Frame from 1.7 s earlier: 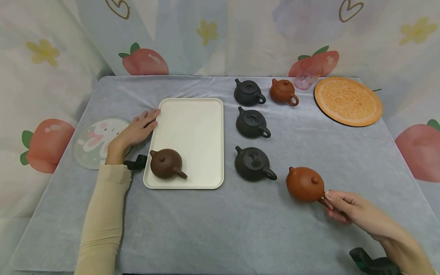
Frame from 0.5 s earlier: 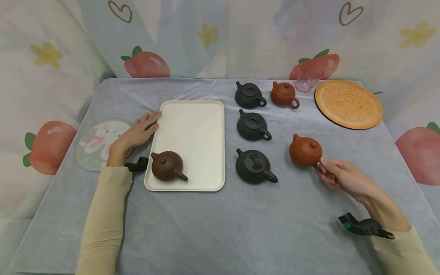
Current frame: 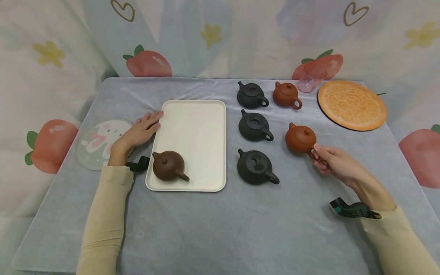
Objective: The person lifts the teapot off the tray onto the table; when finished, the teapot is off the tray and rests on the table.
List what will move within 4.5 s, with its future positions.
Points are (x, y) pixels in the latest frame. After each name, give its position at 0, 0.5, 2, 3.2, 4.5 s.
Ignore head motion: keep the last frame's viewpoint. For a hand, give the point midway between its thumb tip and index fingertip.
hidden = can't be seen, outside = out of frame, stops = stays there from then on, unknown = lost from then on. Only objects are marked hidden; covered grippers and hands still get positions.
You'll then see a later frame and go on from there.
round orange-red clay teapot: (300, 140) (291, 127) (292, 121) stops
right hand: (317, 153) (306, 140) (304, 132) (301, 135) (250, 174)

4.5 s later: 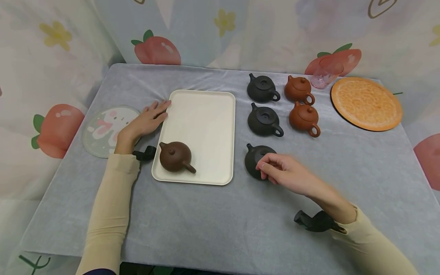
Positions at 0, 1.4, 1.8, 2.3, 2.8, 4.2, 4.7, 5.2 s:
right hand: (260, 170) (223, 174) (213, 173) (202, 172) (195, 169) (190, 171) (191, 170) (195, 171)

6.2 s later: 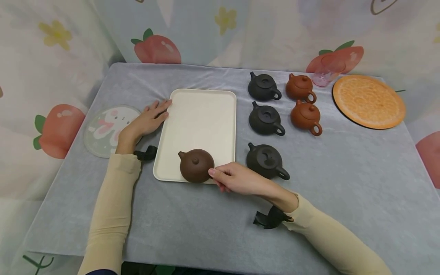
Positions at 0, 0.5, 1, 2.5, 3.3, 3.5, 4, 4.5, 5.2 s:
dark brown clay teapot: (197, 166) (207, 172) (217, 180) (250, 197) (268, 200) (273, 202) (285, 204) (300, 204) (318, 183)
right hand: (216, 182) (227, 190) (238, 199) (275, 216) (295, 220) (301, 222) (316, 224) (331, 224) (345, 206)

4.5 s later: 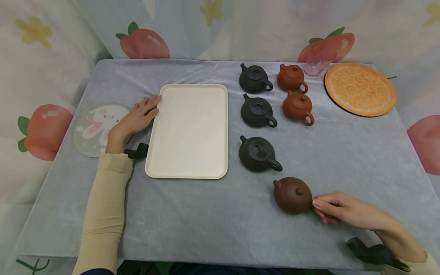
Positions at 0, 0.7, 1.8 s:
dark brown clay teapot: (293, 196) (310, 174) hidden
right hand: (323, 214) (337, 195) unknown

